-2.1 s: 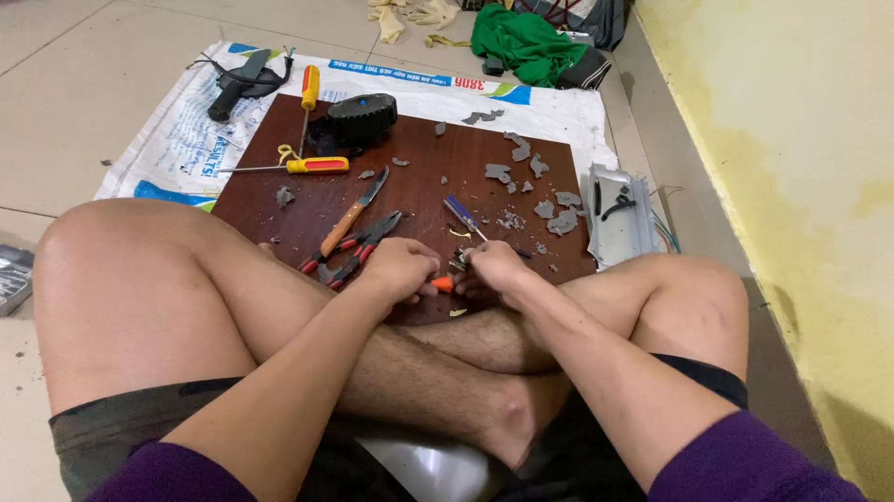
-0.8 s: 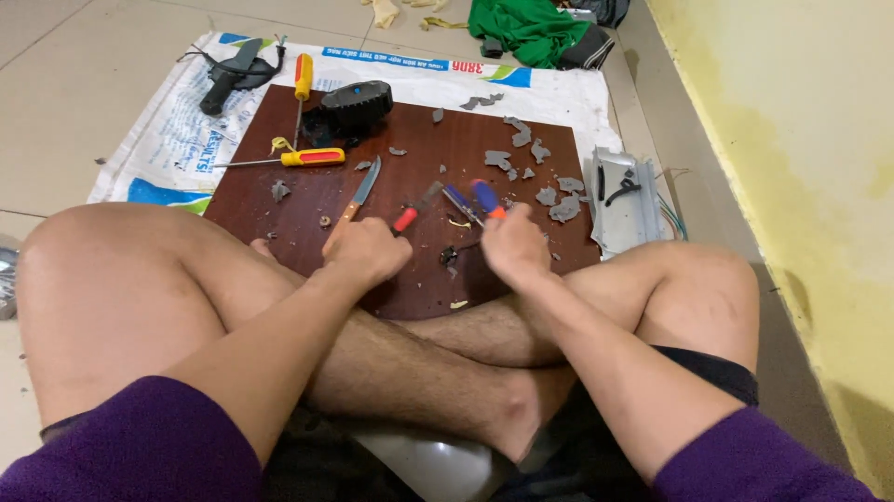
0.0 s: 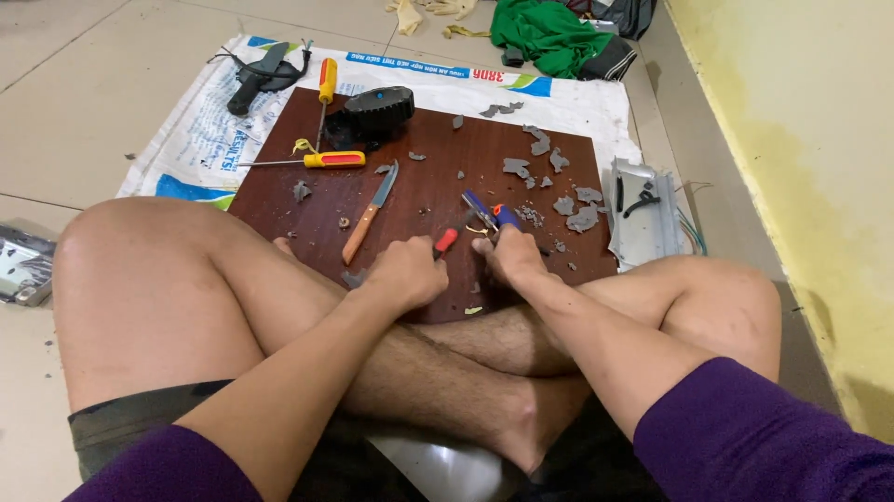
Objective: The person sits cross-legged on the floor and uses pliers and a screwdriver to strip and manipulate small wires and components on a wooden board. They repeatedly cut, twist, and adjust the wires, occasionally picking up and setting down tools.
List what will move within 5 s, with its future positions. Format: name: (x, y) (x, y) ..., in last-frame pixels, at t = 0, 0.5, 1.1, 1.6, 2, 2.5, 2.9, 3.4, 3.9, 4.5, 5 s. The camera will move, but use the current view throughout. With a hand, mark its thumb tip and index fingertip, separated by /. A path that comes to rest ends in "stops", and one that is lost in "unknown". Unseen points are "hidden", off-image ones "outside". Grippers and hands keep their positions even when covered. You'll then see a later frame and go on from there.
red and black pliers: (441, 244) (467, 200) (478, 194) (450, 232) (445, 254) (450, 230) (450, 230) (450, 230) (450, 230) (438, 261) (451, 235)
small wired component: (479, 252) (482, 241) (488, 226) (481, 230) (492, 243) (465, 249) (473, 240) (465, 245) (466, 253) (477, 261) (474, 253)
left hand: (438, 264)/(428, 259) (462, 226)/(447, 217) (473, 220)/(462, 214) (447, 255)/(431, 255) (440, 266)/(415, 255) (469, 267)/(466, 244) (474, 253)/(462, 238) (461, 246)/(452, 240) (452, 243)/(453, 246) (429, 268)/(414, 263) (446, 268)/(422, 241)
right hand: (473, 245)/(490, 250) (536, 232)/(537, 225) (536, 225)/(531, 220) (513, 235)/(510, 227) (487, 254)/(501, 238) (473, 244)/(470, 258) (479, 236)/(472, 233) (479, 241)/(475, 239) (478, 245)/(472, 248) (486, 255)/(481, 257) (475, 272)/(481, 251)

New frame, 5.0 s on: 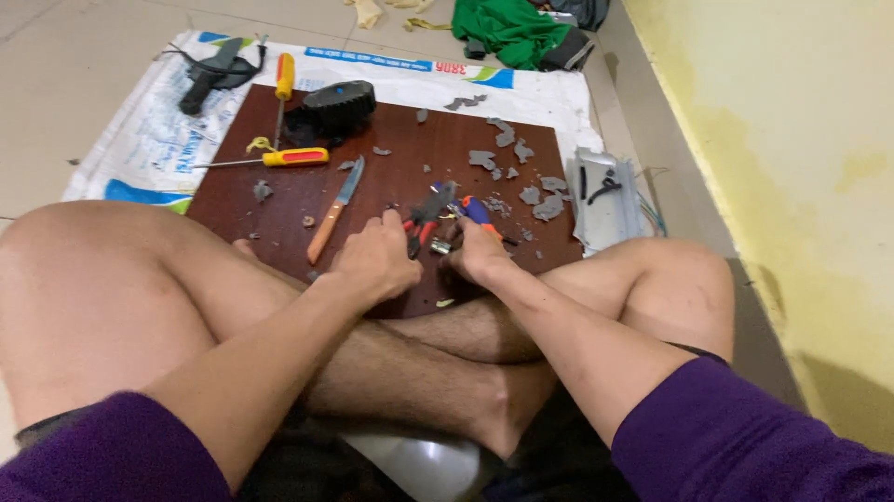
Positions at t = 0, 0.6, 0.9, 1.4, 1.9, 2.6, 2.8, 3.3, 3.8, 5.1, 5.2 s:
red and black pliers: (418, 229) (426, 200) (421, 235) (417, 225) (405, 253) (417, 240) (409, 221) (391, 242) (382, 279) stops
small wired component: (443, 245) (434, 239) (439, 242) (440, 242) (449, 246) (436, 243) (428, 233) (435, 236) (433, 246) (426, 242) (420, 242)
left hand: (413, 262)/(389, 235) (422, 243)/(402, 206) (415, 265)/(398, 249) (404, 249)/(406, 243) (385, 275)/(379, 276) (405, 267)/(387, 264) (395, 250)/(392, 248) (387, 268)/(359, 248) (426, 242)/(421, 239) (413, 238)/(423, 233) (406, 237)/(418, 232)
right hand: (445, 265)/(450, 244) (475, 233)/(479, 224) (480, 235)/(479, 227) (485, 230)/(480, 226) (476, 231)/(471, 230) (477, 227)/(472, 227) (468, 235)/(464, 230) (437, 247)/(438, 233) (437, 255)/(437, 238) (444, 239)/(434, 243) (445, 237)/(437, 240)

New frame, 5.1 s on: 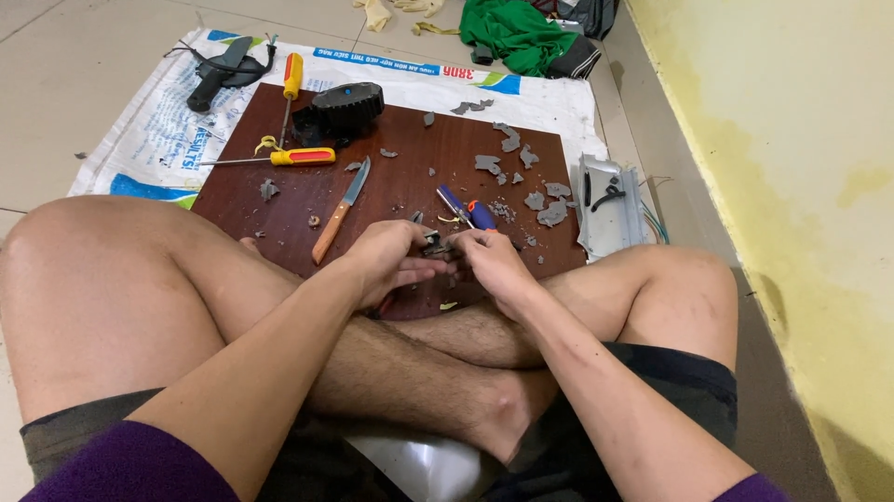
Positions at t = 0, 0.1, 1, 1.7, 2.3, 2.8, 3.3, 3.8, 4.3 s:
red and black pliers: (397, 275) (397, 275) (397, 275) (397, 275) (397, 275) (397, 275) (397, 275) (397, 275) (401, 244)
left hand: (424, 239)/(433, 235) (417, 238)/(428, 234) (421, 243)/(421, 235) (431, 252)/(424, 247) (430, 249)/(422, 243) (432, 259)/(429, 245) (426, 240)/(422, 244) (421, 234)/(421, 235) (401, 274)/(383, 245)

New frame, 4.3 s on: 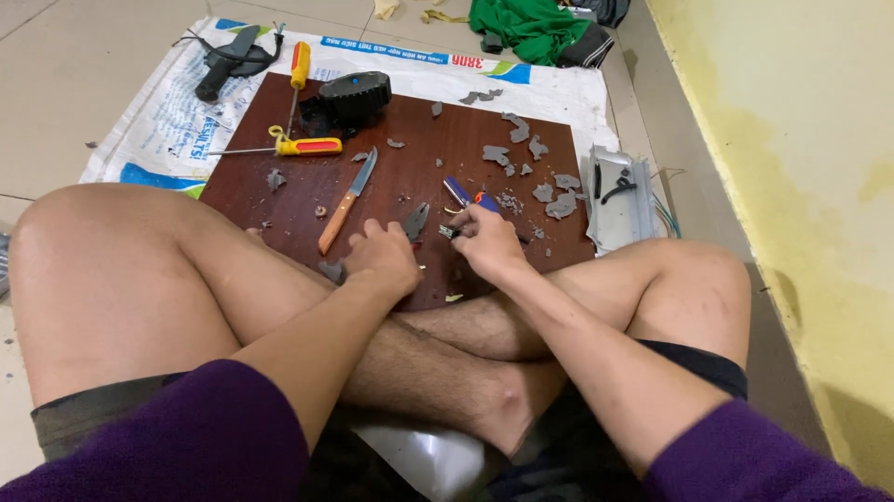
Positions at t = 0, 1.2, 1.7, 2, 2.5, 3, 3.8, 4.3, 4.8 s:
red and black pliers: (408, 238) (417, 241) (427, 233) (434, 238) (446, 247) (452, 166) (414, 228) (436, 231) (436, 231)
small wired component: (450, 231) (454, 252) (459, 240) (462, 240) (471, 247) (458, 236) (444, 275) (449, 236) (445, 245)
left hand: (408, 268)/(391, 240) (422, 240)/(389, 255) (430, 236)/(401, 246) (435, 245)/(405, 248) (439, 272)/(425, 265) (438, 199)/(441, 171) (403, 249)/(385, 237) (442, 235)/(434, 229) (435, 249)/(441, 233)
right hand: (456, 245)/(452, 228) (453, 264)/(462, 248) (456, 241)/(464, 247) (467, 243)/(469, 245) (470, 243)/(480, 235) (503, 231)/(497, 234) (446, 282)/(444, 254) (448, 246)/(456, 234) (453, 248)/(449, 244)

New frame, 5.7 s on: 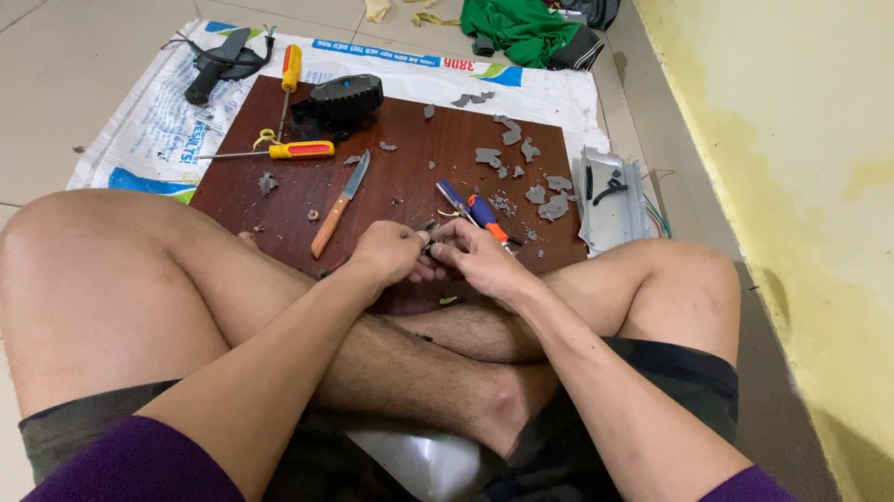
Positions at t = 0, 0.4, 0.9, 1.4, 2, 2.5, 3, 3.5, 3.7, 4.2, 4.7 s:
small wired component: (429, 245) (430, 243) (438, 248) (436, 249) (432, 241) (434, 246) (429, 252) (430, 252) (429, 252) (439, 249) (448, 241)
left hand: (419, 235)/(419, 248) (428, 243)/(423, 248) (427, 255)/(432, 252) (429, 253)/(428, 255) (424, 240)/(423, 232) (430, 237)/(421, 235) (427, 243)/(419, 250) (429, 251)/(418, 252) (424, 251)/(419, 253) (411, 239)/(403, 238) (416, 242)/(380, 232)

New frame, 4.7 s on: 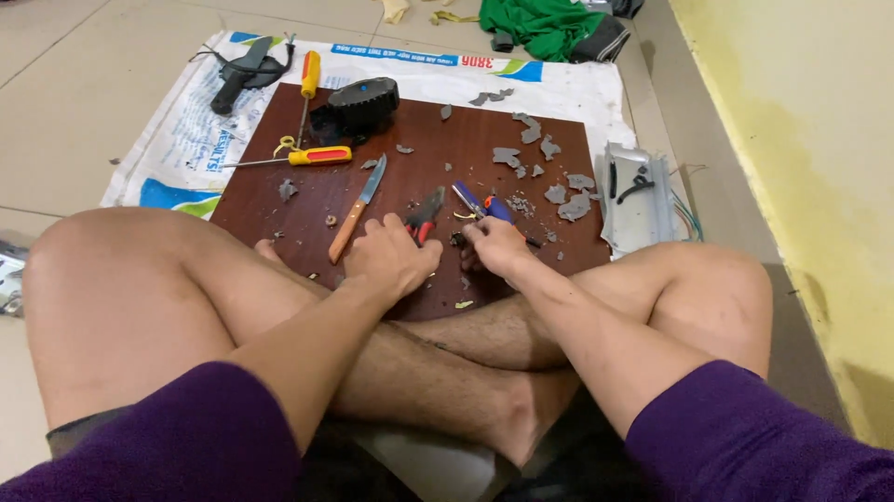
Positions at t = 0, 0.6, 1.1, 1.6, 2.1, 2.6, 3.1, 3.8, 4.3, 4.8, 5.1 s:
red and black pliers: (418, 227) (438, 200) (439, 214) (443, 171) (428, 203) (436, 186) (419, 218) (401, 295) stops
small wired component: (460, 240) (452, 236) (454, 232) (451, 222) (447, 227) (448, 230) (455, 229) (446, 228) (450, 234) (450, 235) (449, 242)
left hand: (426, 243)/(391, 234) (429, 228)/(431, 219) (434, 237)/(421, 230) (444, 196)/(433, 188) (426, 226)/(407, 230) (439, 208)/(418, 217) (412, 236)/(385, 240) (439, 242)/(431, 229) (452, 248)/(450, 223) (448, 252)/(449, 223) (450, 240)/(445, 236)
right hand: (453, 234)/(459, 236) (510, 212)/(510, 219) (512, 212)/(509, 216) (498, 219)/(497, 225) (498, 222)/(496, 226) (500, 225)/(497, 228) (477, 226)/(477, 211) (456, 228)/(453, 221) (456, 236)/(454, 234) (458, 234)/(455, 229) (453, 240)/(450, 234)

